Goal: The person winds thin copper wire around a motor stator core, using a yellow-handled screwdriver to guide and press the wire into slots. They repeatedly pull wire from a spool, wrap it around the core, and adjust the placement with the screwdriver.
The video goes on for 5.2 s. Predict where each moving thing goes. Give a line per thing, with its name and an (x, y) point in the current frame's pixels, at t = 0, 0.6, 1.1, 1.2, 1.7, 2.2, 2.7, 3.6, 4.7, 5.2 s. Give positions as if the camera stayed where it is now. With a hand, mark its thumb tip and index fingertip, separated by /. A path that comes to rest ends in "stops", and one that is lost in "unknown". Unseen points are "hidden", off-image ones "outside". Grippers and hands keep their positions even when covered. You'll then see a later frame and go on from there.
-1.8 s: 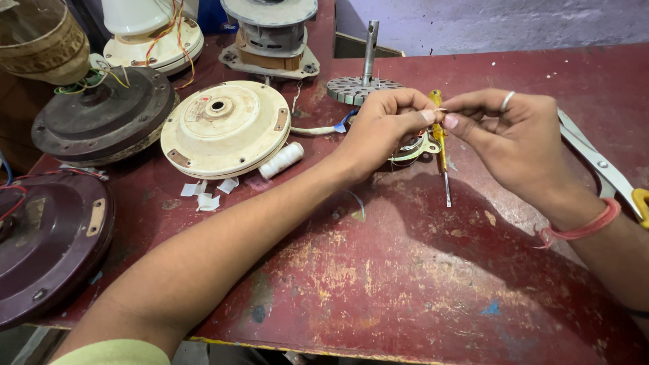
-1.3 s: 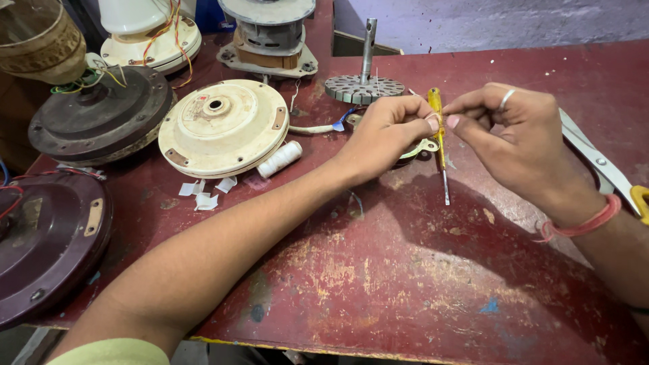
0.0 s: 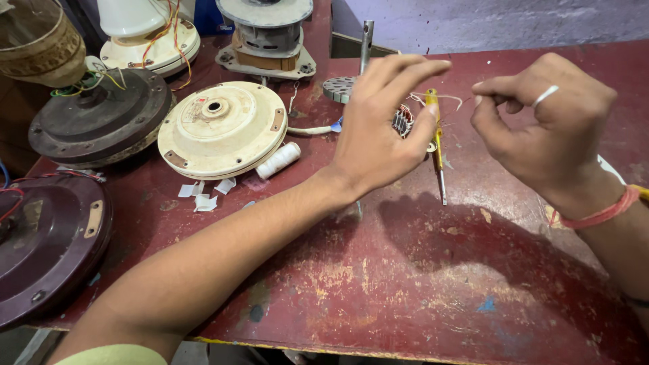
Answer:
thin copper wire piece: (461, 102) (454, 113) (506, 71) (497, 77) (452, 111) (445, 111) (438, 112) hidden (461, 131) (431, 87)
left hand: (430, 107)/(441, 67) (436, 121)/(438, 136) (431, 144)/(429, 155) (430, 148)/(420, 158) (446, 121)/(447, 118) (423, 124)/(431, 131) (433, 117)/(441, 125) (441, 134)/(452, 139) (452, 129)/(461, 137) (430, 102)/(440, 98)
right hand: (486, 84)/(483, 92) (471, 98)/(469, 100) (537, 70)/(527, 70) (554, 63)/(539, 59) (463, 104)/(460, 99) (573, 49)/(556, 55) (447, 113)/(442, 107) (593, 31)/(600, 40) (480, 97)/(481, 98) (475, 103)/(467, 103)

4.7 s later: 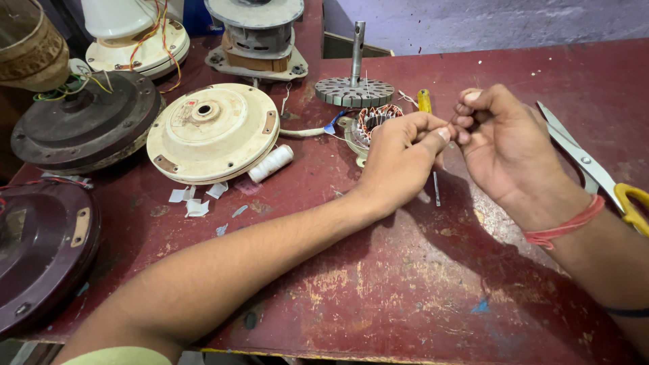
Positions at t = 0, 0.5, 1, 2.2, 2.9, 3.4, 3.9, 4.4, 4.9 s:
thin copper wire piece: (454, 132) (424, 88) (442, 99) (446, 122) (441, 116) (438, 112) (449, 130) (449, 138) (439, 117)
left hand: (445, 131)/(454, 139) (424, 103)/(433, 99) (426, 95)/(430, 78) (441, 121)/(449, 132) (442, 135)/(447, 144) (430, 121)/(436, 130) (439, 129)/(444, 141) (436, 132)/(441, 142) (432, 124)/(436, 133)
right hand: (473, 98)/(473, 99) (468, 105)/(461, 104) (462, 106)/(450, 108) (460, 111)/(452, 109) (579, 38)/(583, 41) (449, 112)/(441, 110) (468, 101)/(467, 106) (533, 58)/(542, 62) (449, 113)/(442, 110)

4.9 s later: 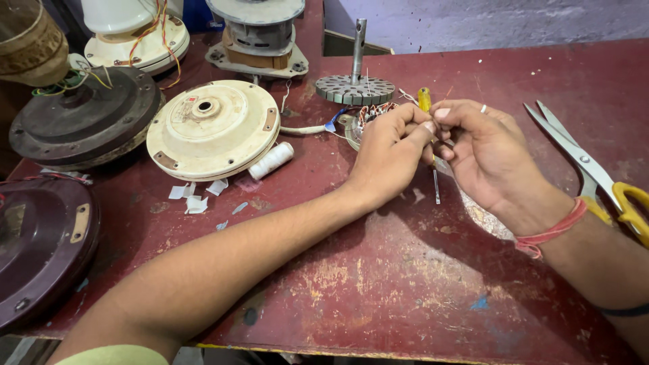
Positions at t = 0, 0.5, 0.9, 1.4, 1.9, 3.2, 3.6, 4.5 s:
thin copper wire piece: (438, 117) (437, 112) (437, 108) (433, 112) (429, 117) (448, 139) (432, 113) (437, 106)
left hand: (431, 123)/(435, 132) (432, 139)/(437, 150) (428, 125)/(433, 133) (437, 136)/(444, 144) (422, 118)/(422, 114) (434, 144)/(439, 148) (424, 124)/(429, 129) (428, 119)/(428, 122)
right hand: (448, 113)/(440, 110) (540, 49)/(548, 52) (445, 116)/(435, 113) (513, 64)/(519, 72) (436, 126)/(435, 112) (520, 69)/(529, 71) (443, 120)/(437, 116) (455, 113)/(448, 108)

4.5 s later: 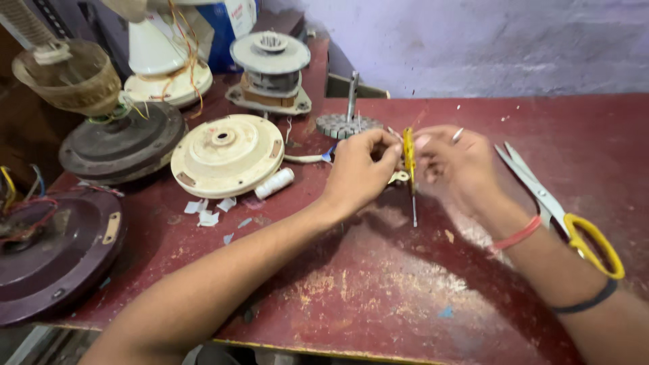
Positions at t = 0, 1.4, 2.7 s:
thin copper wire piece: (408, 140) (450, 119) (416, 174)
white thread spool: (275, 182) hidden (312, 152)
left hand: (398, 150)/(400, 153) (291, 183)/(305, 169) (299, 123)/(315, 139)
right hand: (423, 146)/(418, 142) (447, 132)/(464, 145) (429, 157)/(422, 168)

